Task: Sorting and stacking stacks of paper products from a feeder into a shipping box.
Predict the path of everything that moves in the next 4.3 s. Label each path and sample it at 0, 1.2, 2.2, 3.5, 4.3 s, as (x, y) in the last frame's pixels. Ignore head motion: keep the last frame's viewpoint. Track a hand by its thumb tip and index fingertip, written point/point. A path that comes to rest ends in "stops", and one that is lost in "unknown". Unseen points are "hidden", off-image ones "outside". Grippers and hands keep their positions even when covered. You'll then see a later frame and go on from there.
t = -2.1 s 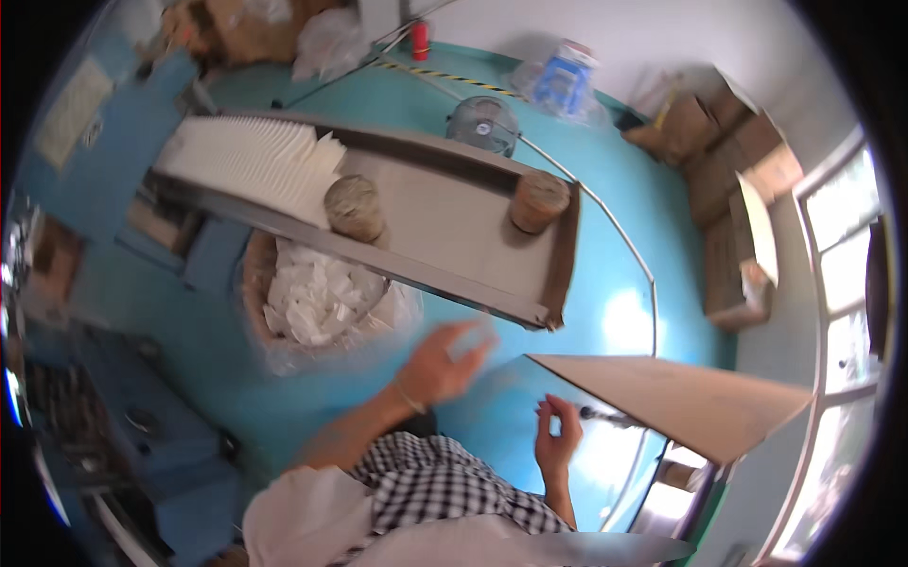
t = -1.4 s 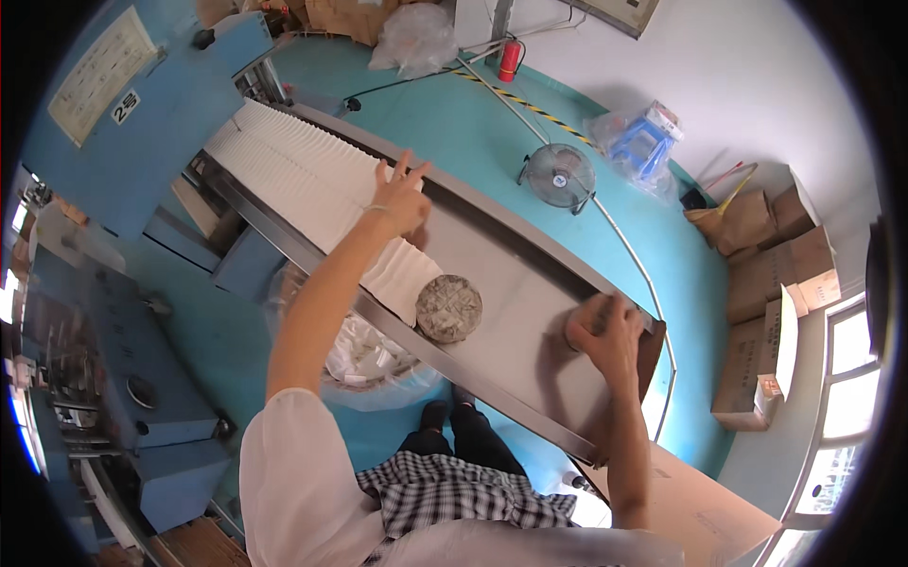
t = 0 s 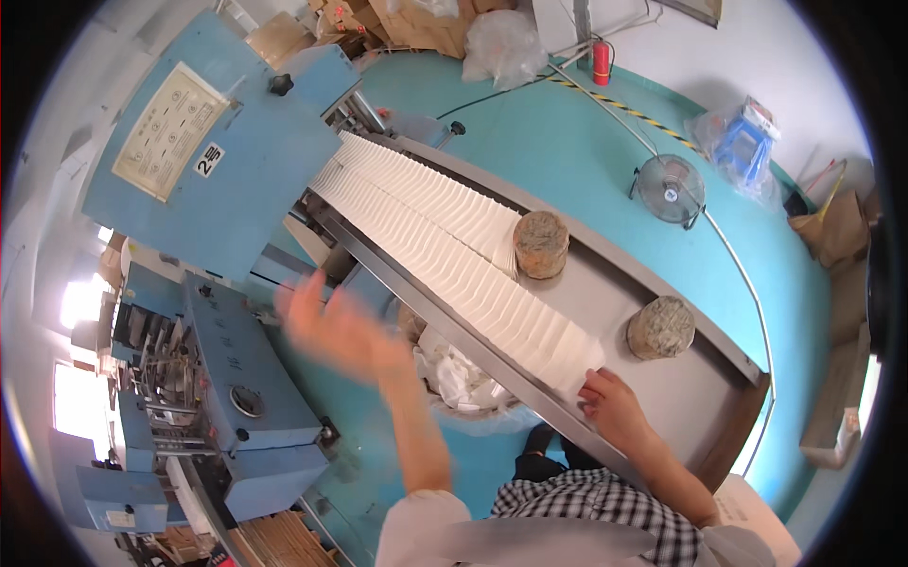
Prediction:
long row of white napkins: (475, 291) (498, 291) (605, 395) hidden outside
left hand: (349, 292)/(314, 275) (406, 240)/(391, 228) (526, 340)/(526, 271) unknown
right hand: (593, 373)/(589, 374) (541, 385)/(589, 336) (682, 446)/(722, 407) unknown

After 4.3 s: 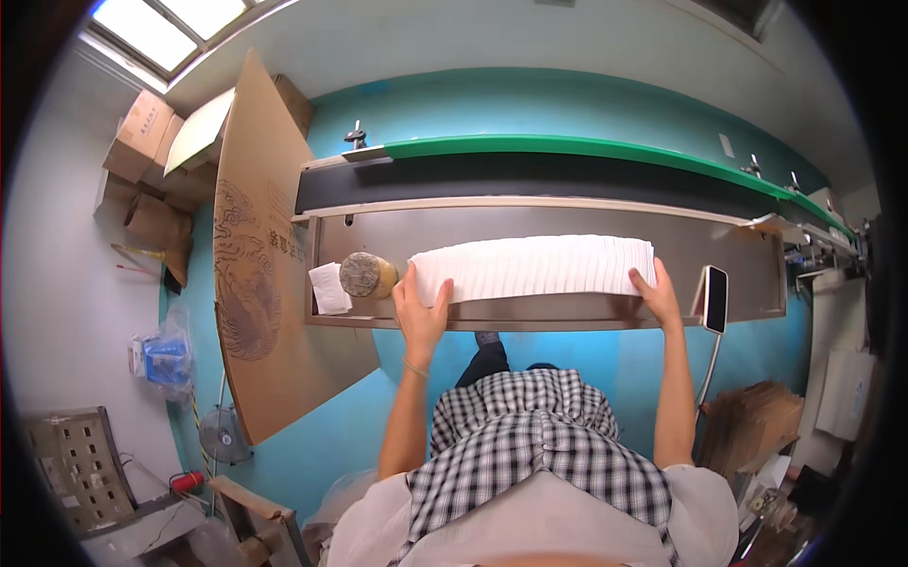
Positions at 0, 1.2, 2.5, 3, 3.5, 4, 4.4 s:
long row of white napkins: (532, 266) (517, 230) (500, 222) (490, 226) (481, 225) stops
small white napkin bundle: hidden hidden (675, 116) (743, 101) stops
small white napkin bundle: hidden hidden hidden (661, 99) (720, 82) stops
small white napkin bundle: hidden hidden hidden hidden (625, 164) (713, 126) (713, 126)
small white napkin bundle: hidden hidden hidden hidden hidden (617, 144) (689, 116)
left hand: (450, 284)/(418, 272) (616, 247)/(612, 207) (600, 243)/(598, 209) (588, 247)/(589, 208) (584, 247)/(587, 208) (576, 247)/(579, 207) (574, 243)/(570, 209)
right hand: (630, 268)/(638, 256) (619, 227)/(620, 218) (617, 232)/(614, 234) (602, 232)/(599, 233) (599, 224)/(594, 228) (584, 229)/(581, 231) (583, 214)/(585, 215)

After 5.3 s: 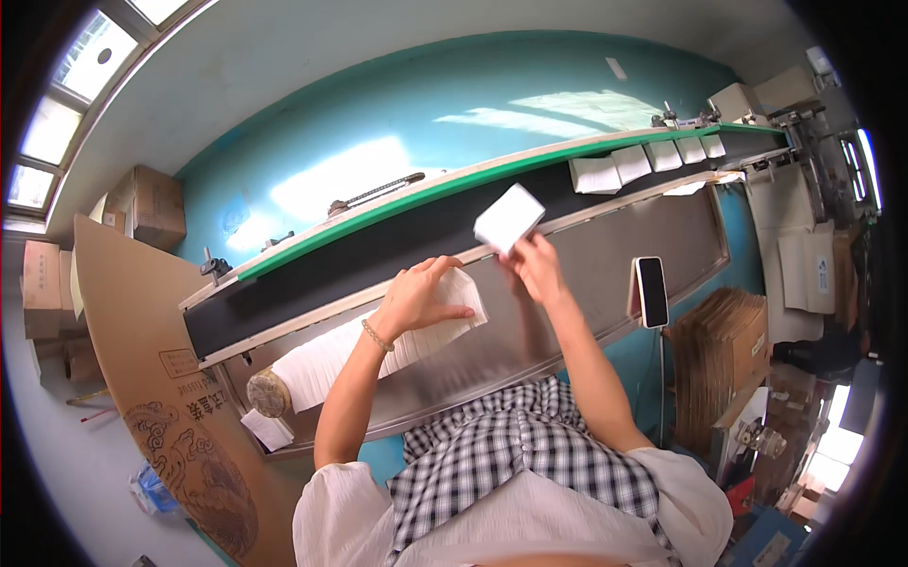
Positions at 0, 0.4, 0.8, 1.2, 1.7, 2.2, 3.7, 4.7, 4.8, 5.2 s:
long row of white napkins: (366, 344) (367, 346) (362, 348) (357, 347) (356, 349) (360, 348) (350, 351) (339, 359) stops
small white napkin bundle: (508, 218) (591, 178) (591, 178) (591, 178) (591, 178) (591, 178) (591, 178) hidden hidden hidden
small white napkin bundle: hidden (482, 290) (528, 196) (528, 196) (528, 196) (528, 196) (528, 196) hidden hidden hidden
small white napkin bundle: hidden hidden (450, 296) (459, 295) (667, 155) (667, 155) (667, 155) (667, 155) (667, 155) hidden
small white napkin bundle: hidden hidden hidden hidden (431, 304) (623, 166) stops
small white napkin bundle: hidden hidden hidden hidden hidden hidden (429, 282) (538, 187) stops
small white napkin bundle: hidden hidden hidden hidden hidden hidden hidden (342, 344) (343, 343) (574, 198)
left hand: (472, 316)/(459, 266) (463, 323)/(452, 267) (457, 324)/(446, 269) (451, 325)/(439, 268) (449, 326)/(435, 272) (438, 329)/(424, 280) (418, 334)/(402, 285) (396, 346)/(381, 297) stops
right hand: (510, 235)/(506, 234) (478, 287)/(475, 290) (455, 289)/(459, 279) (464, 284)/(457, 291) (447, 291)/(455, 278) (462, 249)/(461, 252) (440, 289)/(441, 288) (411, 313)/(413, 308) (413, 318)/(416, 313) (390, 313)/(397, 303)

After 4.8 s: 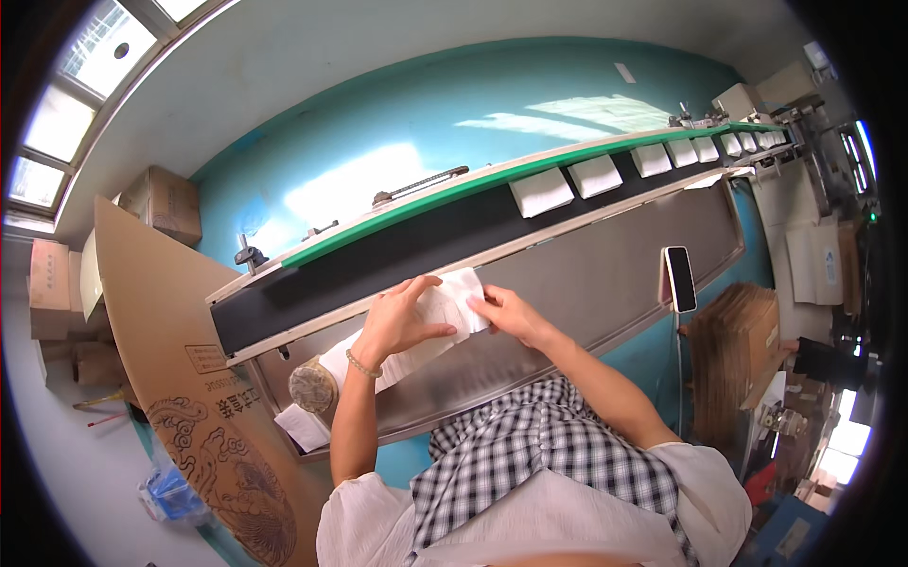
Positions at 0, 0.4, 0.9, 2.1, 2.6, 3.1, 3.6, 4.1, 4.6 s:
small white napkin bundle: (465, 296) (669, 168) (669, 168) (669, 168) (669, 168) (669, 168) hidden hidden hidden
small white napkin bundle: hidden (440, 303) (470, 230) (635, 179) (635, 179) (635, 179) (635, 179) hidden hidden
small white napkin bundle: hidden hidden hidden (441, 304) (446, 312) (462, 305) (482, 213) stops
right hand: (468, 303)/(467, 300) (447, 297)/(449, 289) (470, 259)/(468, 260) (447, 296)/(455, 263) (449, 291)/(451, 286) (452, 301)/(454, 291) (499, 240)/(493, 243) (450, 294)/(446, 297) (442, 292)/(442, 293)

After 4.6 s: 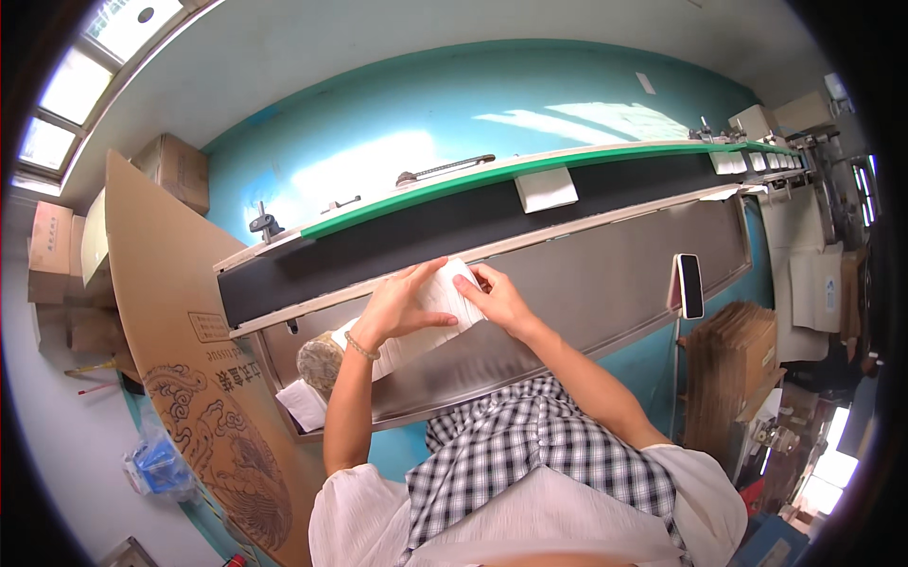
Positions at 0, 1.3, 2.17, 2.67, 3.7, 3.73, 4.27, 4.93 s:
long row of white napkins: (402, 323) (391, 339) (397, 334) (382, 344) (375, 342) (375, 341) (381, 335) (394, 343)
small white napkin bundle: (463, 288) (633, 177) (633, 177) (633, 177) (633, 177) (633, 177) hidden hidden
small white napkin bundle: hidden (421, 302) (596, 192) stops
small white napkin bundle: hidden hidden hidden (434, 293) (552, 189) stops
small white napkin bundle: hidden hidden hidden hidden (410, 313) (412, 312) (469, 210) (469, 210)
left hand: (455, 322)/(442, 260) (442, 325)/(426, 274) (433, 323)/(416, 280) (421, 335)/(404, 285) (410, 339)/(392, 289) (409, 340)/(391, 291) (395, 344)/(374, 323) (430, 360)/(363, 342)
right hand: (459, 278)/(457, 279) (437, 296)/(440, 288) (454, 281)/(461, 258) (445, 289)/(444, 285) (406, 308)/(409, 297) (407, 306)/(409, 297) (401, 312)/(407, 303) (423, 336)/(427, 321)

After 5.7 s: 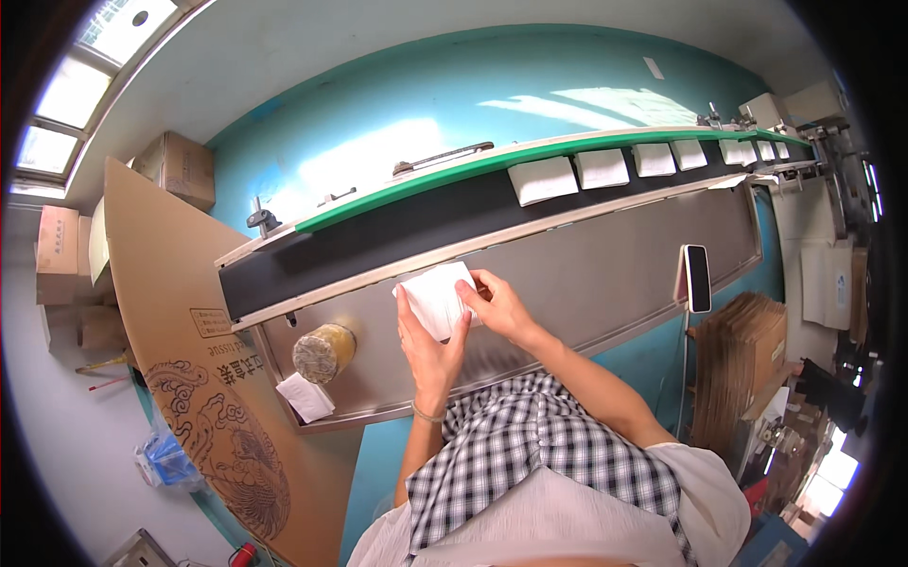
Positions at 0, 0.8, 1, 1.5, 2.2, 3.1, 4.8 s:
long row of white napkins: (434, 299) (443, 295) (438, 296) (450, 296) (439, 298) (423, 218) hidden
small white napkin bundle: hidden hidden (466, 286) (518, 197) (518, 197) (518, 197) hidden
left hand: (464, 314)/(398, 287) (466, 311)/(413, 287) (473, 313)/(410, 285) (471, 310)/(421, 286) (455, 315)/(421, 288) (424, 250)/(423, 218) outside
right hand: (458, 283)/(456, 282) (460, 280)/(461, 272) (465, 282)/(455, 288) (467, 276)/(469, 273) (567, 218)/(578, 209) (534, 219)/(534, 218) (413, 438)/(404, 441)

